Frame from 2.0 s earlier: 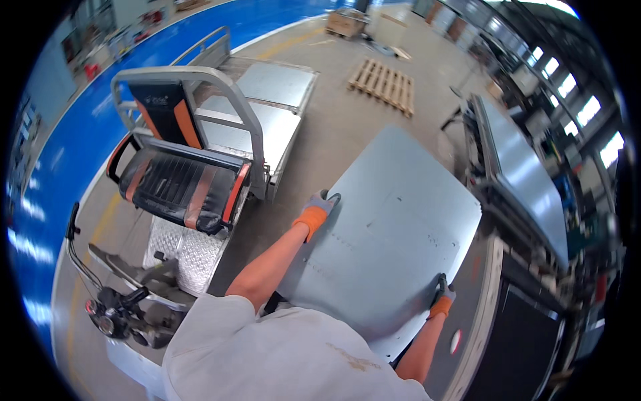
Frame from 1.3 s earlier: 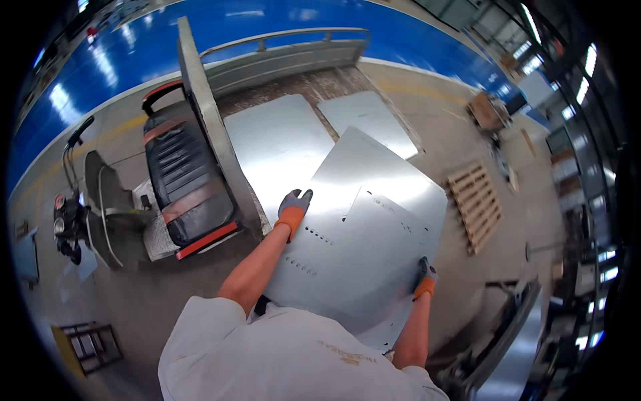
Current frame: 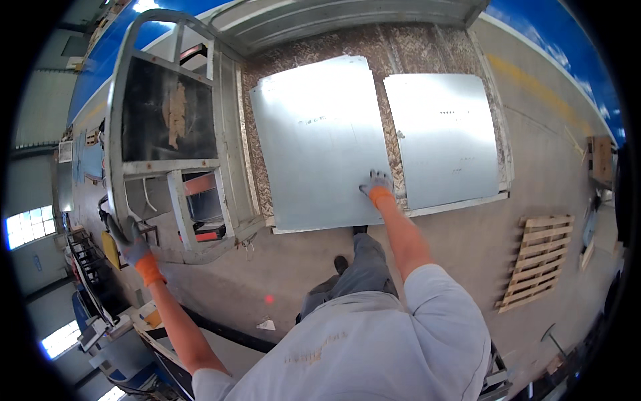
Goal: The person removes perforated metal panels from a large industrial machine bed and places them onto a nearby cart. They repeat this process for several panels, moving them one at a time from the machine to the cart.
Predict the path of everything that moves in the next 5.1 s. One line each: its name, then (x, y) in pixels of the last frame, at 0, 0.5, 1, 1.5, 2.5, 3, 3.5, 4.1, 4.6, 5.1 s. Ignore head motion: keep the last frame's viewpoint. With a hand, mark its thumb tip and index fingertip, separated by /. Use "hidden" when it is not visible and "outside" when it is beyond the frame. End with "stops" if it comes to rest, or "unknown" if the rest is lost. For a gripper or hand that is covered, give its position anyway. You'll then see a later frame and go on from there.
small perforated metal panel: (340, 165) (332, 161) (340, 206) (338, 195) (423, 56) hidden hidden hidden hidden hidden
left hand: (131, 217)/(113, 213) (121, 235)/(107, 233) (119, 246)/(106, 242) (127, 226)/(111, 223) (136, 212)/(121, 206) (270, 325)/(269, 317) (309, 367)/(305, 368) (238, 352)/(244, 350) (216, 338)/(221, 336) (199, 351)/(201, 348)
right hand: (362, 187)/(373, 170) (338, 177)/(347, 153) (368, 224)/(389, 225) (367, 225)/(366, 221) (355, 260)/(361, 253) (362, 258)/(368, 258) (266, 255)/(271, 252) (205, 274)/(209, 271) (170, 292)/(173, 288) (147, 331)/(146, 329)

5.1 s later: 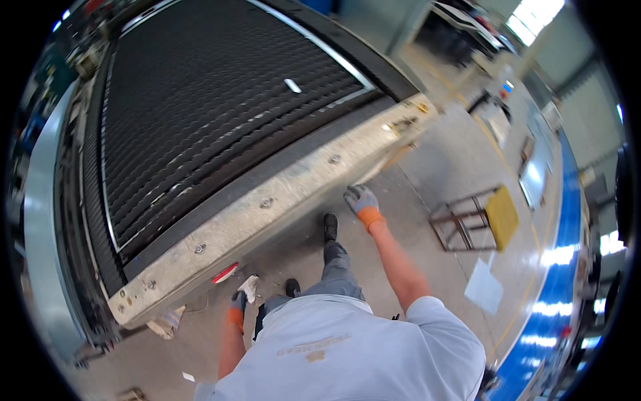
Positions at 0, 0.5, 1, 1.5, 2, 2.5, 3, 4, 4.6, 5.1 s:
metal snips: hidden hidden hidden hidden hidden hidden hidden (107, 334) (99, 334) (96, 355)
left hand: (242, 291)/(245, 293) (298, 319)/(299, 322) (326, 315)/(329, 318) (307, 324)/(310, 326) (241, 356)/(244, 355) (218, 384)/(224, 386) (142, 368)/(146, 368) (105, 326)/(106, 327) (98, 331)/(100, 334) (98, 357)/(100, 354)
right hand: (345, 197)/(350, 187) (304, 100)/(308, 94) (304, 92)/(303, 91) (302, 89)/(299, 83) (205, 243)/(200, 233) (142, 328)/(139, 321) (147, 313)/(151, 307) (146, 360)/(153, 359) (148, 359)/(155, 357) (155, 356)/(160, 354)

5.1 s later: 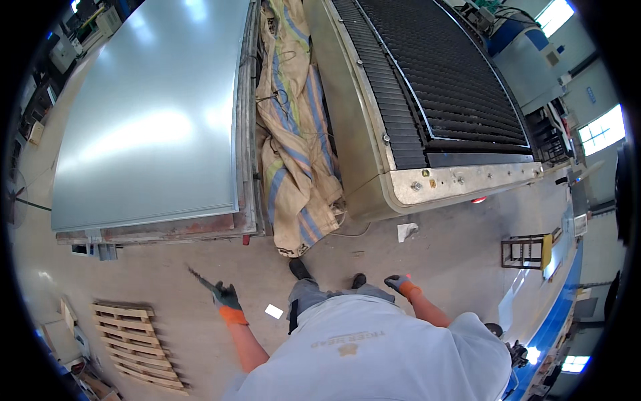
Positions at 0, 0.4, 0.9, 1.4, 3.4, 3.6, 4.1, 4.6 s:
metal snips: (204, 282) (166, 223) (332, 102) (343, 43) outside outside outside outside
left hand: (213, 286)/(219, 281) (199, 256)/(199, 248) (327, 137)/(326, 129) (322, 55)/(318, 52) outside outside outside outside
right hand: (385, 282)/(385, 280) (350, 226)/(349, 218) (329, 104)/(323, 104) (340, 42)/(337, 41) outside outside outside outside

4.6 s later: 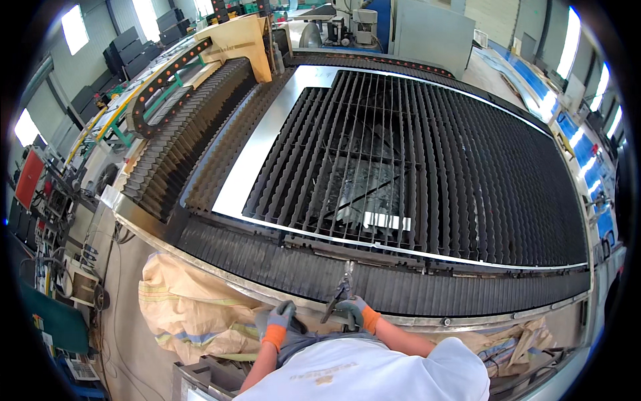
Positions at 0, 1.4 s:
metal snips: (343, 290) (254, 237)
sheet metal skeleton frame: (260, 140) (255, 160)
left hand: (291, 306)/(291, 302) (228, 203)/(232, 206)
right hand: (340, 309)/(335, 306) (246, 253)/(247, 253)

